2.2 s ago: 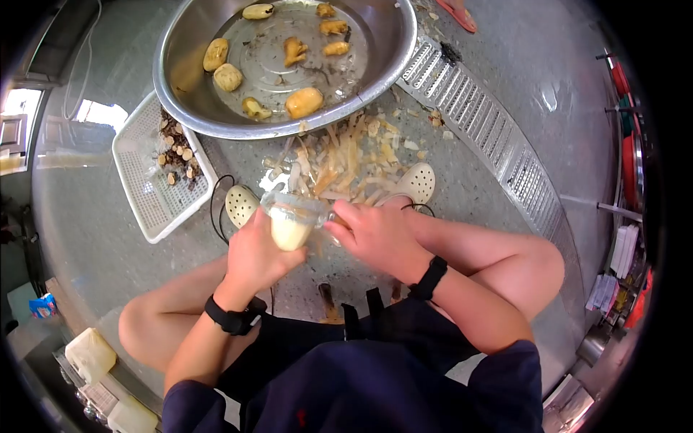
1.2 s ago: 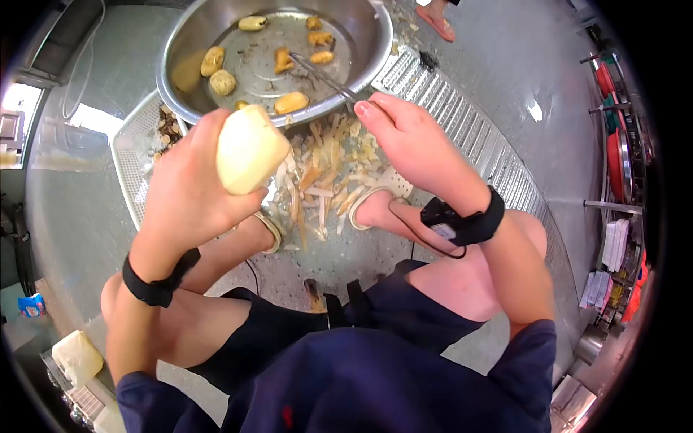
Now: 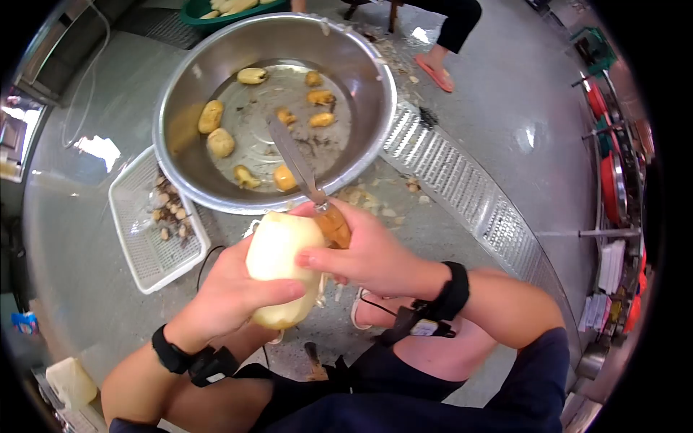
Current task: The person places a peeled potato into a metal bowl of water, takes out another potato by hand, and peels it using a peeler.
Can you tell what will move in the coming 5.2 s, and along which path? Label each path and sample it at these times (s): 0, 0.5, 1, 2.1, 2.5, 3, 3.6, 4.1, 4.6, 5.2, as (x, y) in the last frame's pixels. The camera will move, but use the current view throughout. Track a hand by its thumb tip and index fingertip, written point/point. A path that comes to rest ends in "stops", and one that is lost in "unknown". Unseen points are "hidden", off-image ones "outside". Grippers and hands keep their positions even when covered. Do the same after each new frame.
large pale peeled lotus root: (285, 270) (271, 282) (278, 298) (257, 284) (249, 284) (266, 320) (263, 310) (256, 332) (245, 301) (305, 299)
metal peeler with wooden handle: (310, 186) (285, 294) (304, 289) (334, 253) (334, 237) (298, 277) (290, 294) (306, 277) (317, 252) (352, 246)
left hand: (309, 286)/(303, 228) (301, 314)/(271, 265) (294, 323)/(266, 302) (253, 300)/(238, 270) (265, 313)/(239, 269) (223, 294)/(278, 285) (264, 333)/(275, 281) (256, 366)/(278, 303) (221, 298)/(258, 267) (311, 337)/(290, 287)
right hand: (300, 253)/(293, 220) (317, 318)/(332, 296) (313, 312)/(321, 305) (334, 277)/(343, 274) (339, 268)/(343, 267) (295, 324)/(294, 287) (310, 315)/(321, 301) (321, 298)/(330, 288) (320, 282)/(313, 292) (336, 267)/(325, 267)

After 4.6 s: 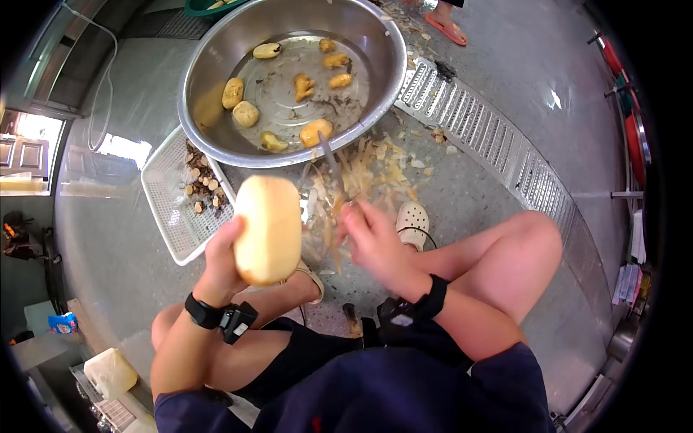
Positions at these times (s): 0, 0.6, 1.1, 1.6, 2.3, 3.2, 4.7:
large pale peeled lotus root: (267, 229) (328, 226) (301, 241) (297, 245) (290, 236) (287, 229) (282, 230)
metal peeler with wooden handle: (338, 181) (371, 168) (317, 224) (316, 227) (344, 193) (331, 215) (310, 232)
left hand: (241, 221)/(282, 200) (335, 264)/(314, 219) (324, 256)/(311, 224) (316, 256)/(310, 230) (308, 252)/(292, 221) (301, 263)/(285, 209) (297, 260)/(270, 205)
right hand: (343, 209)/(338, 224) (355, 187)/(347, 195) (336, 244)/(346, 225) (336, 243)/(346, 229) (356, 211)/(362, 212) (347, 233)/(358, 236) (332, 250)/(349, 239)

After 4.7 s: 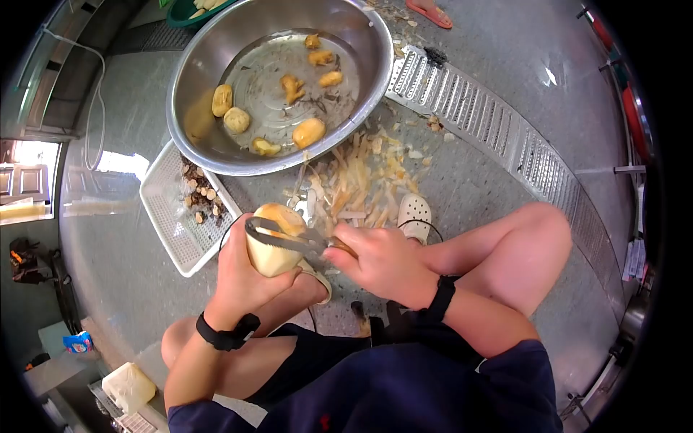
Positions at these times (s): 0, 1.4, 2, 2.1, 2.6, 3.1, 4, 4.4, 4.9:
large pale peeled lotus root: (275, 239) (296, 261) (271, 265) (269, 255) (272, 269) (288, 276) (269, 257) (278, 265) (264, 254)
metal peeler with wooden handle: (302, 240) (311, 225) (351, 199) (334, 204) (299, 265) (302, 251) (316, 218) (349, 192) (336, 215)
left hand: (293, 268)/(261, 216) (313, 296)/(289, 237) (290, 308)/(273, 233) (284, 297)/(262, 224) (287, 314)/(273, 233) (302, 315)/(292, 247) (278, 281)/(276, 230) (284, 289)/(284, 237) (281, 287)/(262, 227)
right hand: (326, 257)/(344, 244) (330, 238)/(348, 227) (368, 218)/(379, 225) (353, 219)/(364, 224) (328, 279)/(341, 253) (329, 263)/(342, 246) (333, 241)/(345, 239) (352, 212)/(369, 215) (343, 235)/(350, 240)

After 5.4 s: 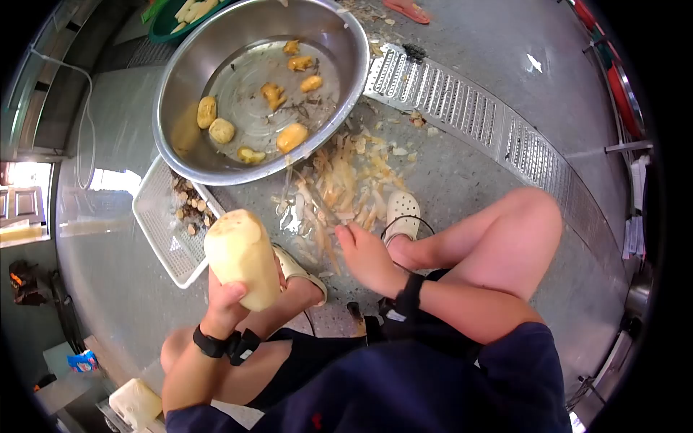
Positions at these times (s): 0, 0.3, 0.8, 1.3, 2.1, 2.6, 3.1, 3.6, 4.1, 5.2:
large pale peeled lotus root: (243, 258) (261, 263) (252, 268) (263, 265) (275, 248) (270, 247) (255, 251) (232, 253) (289, 267) (273, 255)
metal peeler with wooden handle: (326, 211) (285, 240) (307, 211) (292, 231) (315, 208) (284, 226) (277, 226) (308, 210) (308, 195) (293, 225)
left hand: (244, 286)/(260, 234) (268, 280)/(269, 236) (227, 281)/(281, 249) (249, 278)/(284, 246) (242, 231)/(284, 219) (276, 261)/(273, 226) (232, 263)/(272, 233) (197, 273)/(258, 234) (258, 246)/(305, 227) (274, 264)/(275, 230)
right hand: (339, 232)/(344, 234) (303, 255)/(313, 248) (316, 237)/(326, 231) (312, 248)/(320, 248) (305, 246)/(306, 208) (309, 244)/(320, 231) (306, 250)/(311, 234) (328, 228)/(326, 236) (306, 236)/(289, 220) (319, 238)/(327, 244)

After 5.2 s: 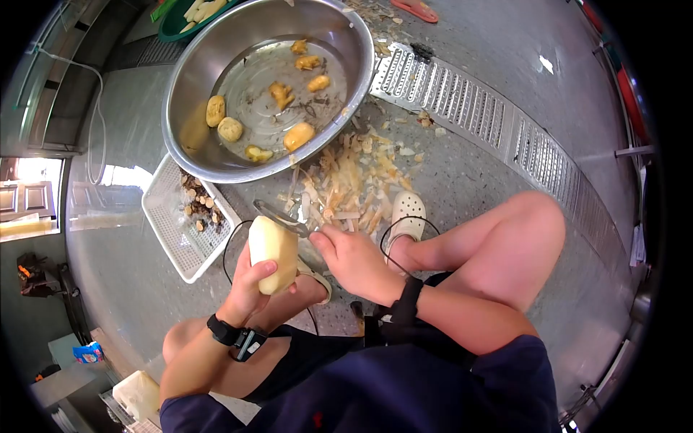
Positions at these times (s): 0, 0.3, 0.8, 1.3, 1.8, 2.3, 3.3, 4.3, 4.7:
large pale peeled lotus root: (273, 253) (230, 243) (230, 265) (265, 253) (263, 240) (239, 232) (205, 38) hidden hidden
metal peeler with wooden handle: (293, 224) (319, 202) (317, 190) (290, 228) (310, 202) (320, 170) (329, 122) (335, 109) (338, 97)
left hand: (273, 262)/(276, 229) (223, 273)/(250, 214) (184, 280)/(265, 236) (275, 278)/(270, 227) (280, 272)/(259, 220) (234, 243)/(223, 212) (200, 31)/(208, 34) (256, 128)/(255, 128) (310, 149)/(305, 130)
right hand: (319, 238)/(327, 243) (333, 218)/(336, 227) (332, 213)/(337, 220) (313, 234)/(328, 227) (323, 221)/(333, 221) (338, 175)/(334, 209) (340, 121)/(351, 149) (347, 106)/(357, 135) (356, 99)/(364, 119)

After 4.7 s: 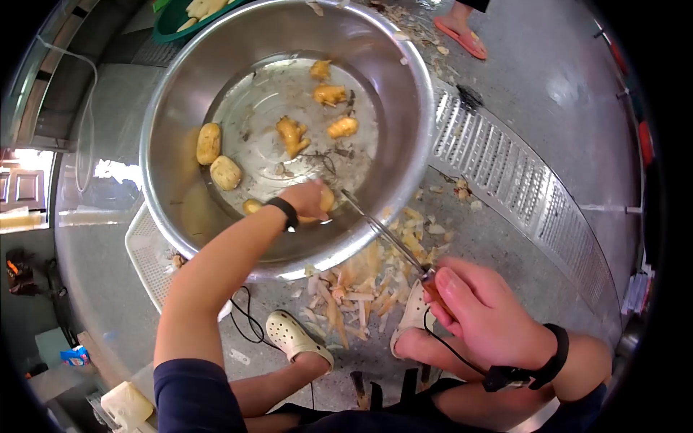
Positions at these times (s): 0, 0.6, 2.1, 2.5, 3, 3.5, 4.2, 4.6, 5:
metal peeler with wooden handle: (403, 252) (408, 247) (423, 225) (421, 234) (419, 229) (421, 226) (421, 227) (420, 230) (411, 236)
oblong tan unpeeled lotus root: (208, 143) (208, 143) (235, 153) (242, 158) (250, 163) (247, 166) (247, 166) (247, 167) (256, 155)
left hand: (324, 217)/(320, 187) (305, 189)/(294, 174) (240, 163)/(225, 146) (248, 148)/(235, 147) (256, 159)/(261, 147) (252, 127)/(249, 111) (230, 152)/(221, 156) (249, 147)/(236, 146) (267, 160)/(249, 149)
right hand: (436, 277)/(435, 303) (440, 273)/(443, 300) (445, 236)/(438, 269) (439, 242)/(436, 274) (441, 243)/(439, 274) (443, 237)/(435, 269) (446, 241)/(438, 277) (445, 243)/(435, 276) (441, 255)/(432, 289)

